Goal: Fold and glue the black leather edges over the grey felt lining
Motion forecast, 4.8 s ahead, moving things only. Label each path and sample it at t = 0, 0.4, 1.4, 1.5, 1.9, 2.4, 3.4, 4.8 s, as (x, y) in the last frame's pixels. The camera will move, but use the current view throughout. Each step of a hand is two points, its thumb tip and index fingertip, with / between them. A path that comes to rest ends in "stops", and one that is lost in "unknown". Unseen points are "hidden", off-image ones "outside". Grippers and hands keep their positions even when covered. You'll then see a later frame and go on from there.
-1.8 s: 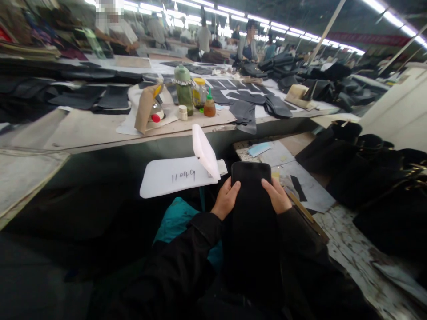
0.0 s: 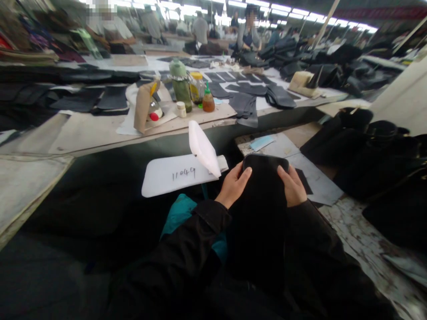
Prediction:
black leather bag with glued base panel: (262, 215) (256, 219) (245, 214) (248, 214) (249, 211) (247, 211) (250, 207) (248, 205)
left hand: (250, 171)/(253, 166) (243, 238)/(238, 218) (238, 246)/(240, 225) (240, 251)/(242, 225) (243, 257)/(236, 225) (233, 256)/(228, 233) (240, 257)/(233, 220) (242, 245)/(237, 225)
right hand: (279, 168)/(275, 163) (274, 251)/(270, 239) (257, 251)/(255, 233) (261, 248)/(258, 232) (267, 240)/(264, 226) (266, 265)/(272, 230) (280, 259)/(277, 234) (270, 254)/(266, 242)

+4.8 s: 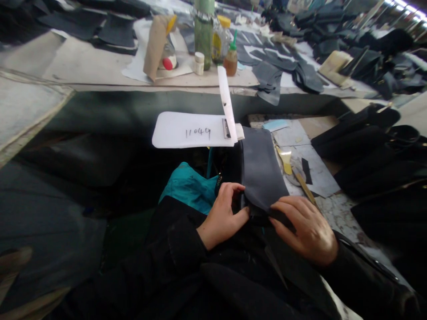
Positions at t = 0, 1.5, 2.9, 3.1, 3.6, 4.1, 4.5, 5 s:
black leather bag with glued base panel: (260, 173) (263, 171) (267, 169) (267, 169) (267, 169) (266, 171) (260, 174) (258, 182)
left hand: (247, 208)/(245, 190) (258, 215)/(271, 207) (247, 206)/(246, 185) (247, 205)/(251, 190) (244, 205)/(253, 200) (236, 204)/(251, 200) (234, 209)/(250, 207) (234, 219)/(238, 212)
right hand: (274, 218)/(271, 209) (281, 164)/(283, 167) (284, 205)/(271, 199) (284, 205)/(272, 200) (279, 207)/(271, 202) (301, 206)/(290, 200) (275, 199)/(290, 214) (270, 212)/(268, 220)

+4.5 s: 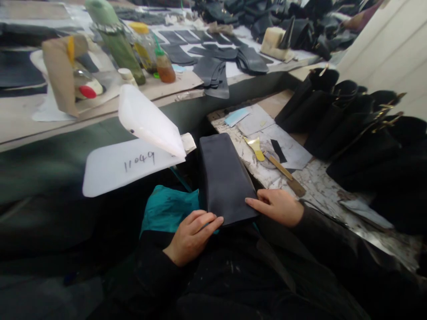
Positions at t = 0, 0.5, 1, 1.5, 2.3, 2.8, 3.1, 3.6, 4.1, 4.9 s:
black leather bag with glued base panel: (225, 180) (228, 187) (225, 192) (225, 188) (227, 193) (223, 198) (228, 197) (228, 199) (229, 200) (228, 204)
left hand: (209, 226)/(222, 220) (213, 237)/(214, 229) (225, 240)/(214, 242) (221, 233)/(222, 224) (224, 240)/(227, 227) (219, 215)/(215, 214) (222, 217)/(228, 210) (222, 217)/(225, 210) (220, 198)/(221, 202) (218, 244)/(221, 241)
right hand: (246, 201)/(266, 209) (247, 214)/(250, 220) (247, 222)/(254, 225) (245, 223)/(244, 220) (238, 208)/(237, 205) (235, 214)/(234, 211) (238, 211)/(241, 211) (232, 195)/(236, 202) (243, 225)/(240, 226) (240, 232)/(238, 229)

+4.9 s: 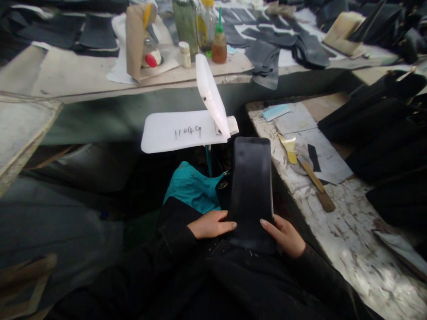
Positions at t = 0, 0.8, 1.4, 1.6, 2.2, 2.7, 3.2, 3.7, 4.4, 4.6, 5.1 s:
black leather bag with glued base panel: (252, 193) (255, 193) (257, 183) (267, 176) (252, 177) (256, 177) (259, 180) (260, 177) (260, 178) (259, 182) (255, 180)
left hand: (237, 225)/(238, 225) (242, 231)/(238, 225) (248, 149)/(244, 141) (262, 140)/(260, 129) (238, 139)/(237, 135) (242, 130)/(245, 127) (260, 134)/(261, 133) (264, 136)/(263, 138) (257, 137)/(255, 136) (257, 135)/(256, 136) (247, 127)/(256, 135)
right hand: (261, 222)/(256, 220) (269, 158)/(272, 151) (274, 138)/(272, 135) (295, 130)/(292, 124) (267, 156)/(266, 148) (274, 158)/(273, 152) (280, 142)/(288, 146) (263, 162)/(272, 170) (263, 191)/(255, 193) (269, 220)/(259, 223) (272, 140)/(275, 142)

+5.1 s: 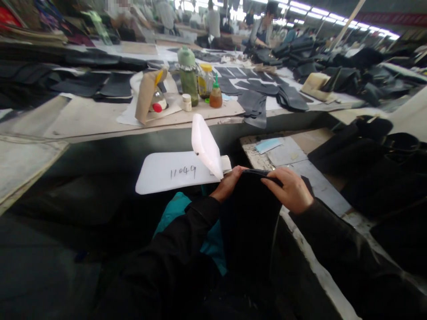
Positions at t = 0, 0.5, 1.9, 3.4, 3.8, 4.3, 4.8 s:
left hand: (240, 167)/(250, 172) (252, 178)/(250, 173) (242, 172)/(240, 172) (248, 210)/(241, 195) (244, 202)/(244, 198) (243, 201)/(244, 198) (244, 193)/(237, 182)
right hand: (265, 181)/(268, 182) (262, 177)/(265, 180) (267, 188)/(270, 184) (264, 198)/(264, 206) (259, 202)/(262, 204) (257, 197)/(266, 180) (259, 178)/(260, 173)

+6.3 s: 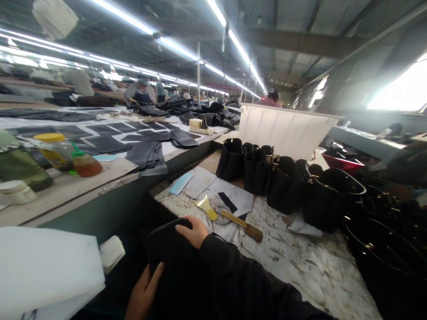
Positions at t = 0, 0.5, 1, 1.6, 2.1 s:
black leather bag with glued base panel: (177, 267) (187, 242) (186, 259) (187, 279) (190, 287)
right hand: (178, 227)/(180, 222) (196, 269)/(196, 256) (201, 275)/(200, 273) (199, 276)/(196, 274) (202, 287)/(200, 280)

